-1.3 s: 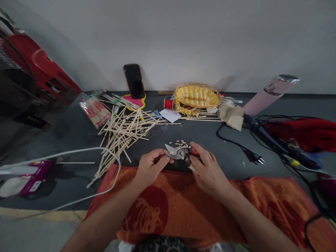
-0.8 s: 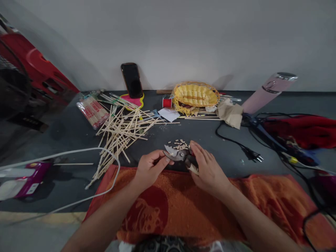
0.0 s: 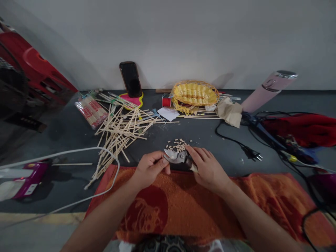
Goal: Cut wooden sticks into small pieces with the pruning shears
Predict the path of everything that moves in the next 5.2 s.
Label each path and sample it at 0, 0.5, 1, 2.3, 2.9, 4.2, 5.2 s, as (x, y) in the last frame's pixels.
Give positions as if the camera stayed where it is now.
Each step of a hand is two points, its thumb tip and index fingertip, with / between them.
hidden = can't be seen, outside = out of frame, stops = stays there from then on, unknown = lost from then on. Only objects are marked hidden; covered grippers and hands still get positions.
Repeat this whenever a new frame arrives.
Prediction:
left hand: (169, 158)/(169, 167) (169, 159)/(170, 166) (169, 156)/(169, 156) (169, 157)/(167, 162) stops

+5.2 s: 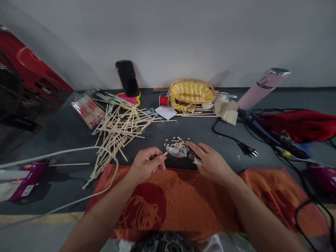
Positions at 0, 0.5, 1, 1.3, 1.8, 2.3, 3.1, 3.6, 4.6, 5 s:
pruning shears with red and white handles: (189, 155) (189, 157) (190, 158) (192, 162) (208, 138) (208, 141) stops
thin wooden stick: (164, 155) (164, 158) (163, 161) (163, 169) (167, 153) (166, 152) (169, 153) (168, 153) (171, 159) (171, 160)
left hand: (166, 155)/(164, 161) (165, 158)/(162, 165) (164, 159)/(163, 169) (162, 166)/(161, 177) (166, 155)/(170, 151) (164, 155)/(169, 151) (164, 158)/(171, 152) (163, 157)/(171, 152) (168, 160)/(174, 156) (169, 161)/(174, 158)
right hand: (196, 158)/(187, 143) (194, 159)/(186, 144) (195, 158)/(186, 145) (198, 158)/(187, 147) (205, 145)/(211, 133) (195, 152)/(189, 144) (184, 151)/(180, 150) (185, 151)/(179, 149) (181, 158)/(179, 157) (180, 159)/(180, 157)

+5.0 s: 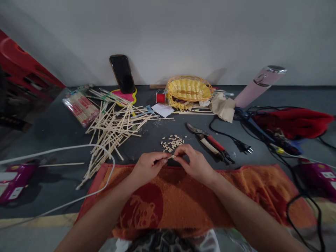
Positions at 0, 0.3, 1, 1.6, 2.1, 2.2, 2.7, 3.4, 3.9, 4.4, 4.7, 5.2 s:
thin wooden stick: (167, 158) (168, 158) (168, 160) (169, 160) (169, 160) (169, 160) (168, 159) (171, 166) (168, 161) (168, 157) (166, 154) (169, 158)
left hand: (166, 159)/(171, 156) (167, 160)/(173, 158) (168, 160)/(169, 163) (168, 161)/(169, 164) (168, 161)/(170, 161) (167, 161)/(170, 162) (165, 160)/(163, 165) (170, 168)/(168, 174) (167, 162)/(171, 161) (164, 160)/(172, 154) (163, 157)/(168, 151) (166, 159)/(170, 158)
right hand: (177, 157)/(177, 155) (176, 158)/(176, 156) (176, 159)/(175, 158) (176, 159)/(174, 158) (175, 160)/(171, 158) (175, 160)/(171, 158) (182, 152)/(175, 148) (174, 164)/(177, 175) (183, 151)/(180, 167) (183, 147)/(182, 148) (187, 147)/(180, 144) (176, 161)/(173, 159)

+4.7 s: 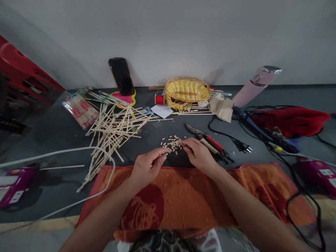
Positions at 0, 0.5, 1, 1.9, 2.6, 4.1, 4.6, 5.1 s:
pruning shears with red and white handles: (205, 139) (205, 139) (205, 139) (205, 139) (188, 141) (177, 146) stops
thin wooden stick: (165, 155) (168, 159) (170, 160) (163, 153) (153, 145) (149, 147) stops
left hand: (163, 158)/(168, 152) (166, 160)/(170, 158) (166, 161)/(171, 161) (163, 156)/(166, 154) (153, 148)/(156, 145) (154, 149)/(157, 149) stops
right hand: (186, 147)/(179, 145) (175, 162)/(173, 159) (176, 162)/(173, 164) (205, 146)/(210, 146) (188, 155)/(186, 149) (187, 155)/(178, 150) stops

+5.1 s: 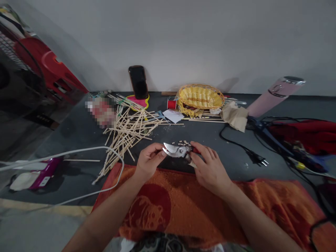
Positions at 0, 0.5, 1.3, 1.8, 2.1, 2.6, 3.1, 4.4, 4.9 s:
pruning shears with red and white handles: (188, 153) (188, 153) (197, 144) (206, 141) (209, 142) stops
thin wooden stick: (162, 150) (162, 151) (166, 151) (174, 156) (179, 164) (179, 163) (175, 154) (173, 153) (171, 153)
left hand: (166, 152)/(166, 151) (167, 154)/(168, 153) (167, 153)/(169, 152) (172, 158)/(175, 156) (179, 165)/(179, 166) (177, 164)/(179, 163) (171, 158)/(177, 153) (170, 156)/(175, 151) (168, 154)/(174, 150)
right hand: (198, 163)/(188, 154) (197, 163)/(189, 156) (202, 152)/(201, 136) (208, 146)/(206, 139) (185, 167)/(182, 167) (192, 160)/(189, 163) (202, 153)/(192, 148) (192, 149)/(188, 147) (188, 152)/(183, 149)

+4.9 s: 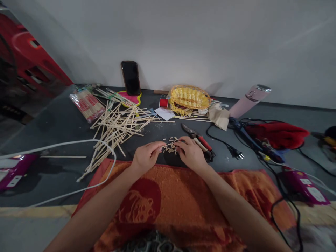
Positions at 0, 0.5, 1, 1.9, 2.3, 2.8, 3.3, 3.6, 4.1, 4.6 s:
thin wooden stick: (162, 147) (162, 146) (157, 158) (156, 158) (157, 159) (157, 158) (158, 159) (157, 158) (151, 152) (148, 152)
left hand: (160, 148)/(166, 144) (164, 148)/(167, 143) (171, 151)/(168, 156) (171, 152)/(166, 156) (171, 153)/(168, 158) (172, 151)/(168, 157) (172, 151)/(169, 158) (171, 150)/(168, 157) (162, 141)/(162, 143) (157, 136)/(159, 135)
right hand: (179, 147)/(174, 144) (178, 145)/(176, 146) (173, 153)/(170, 153) (175, 153)/(171, 152) (175, 155)/(170, 154) (177, 152)/(173, 150) (174, 154)/(172, 155) (180, 149)/(178, 151) (184, 145)/(177, 142) (168, 157)/(166, 157)

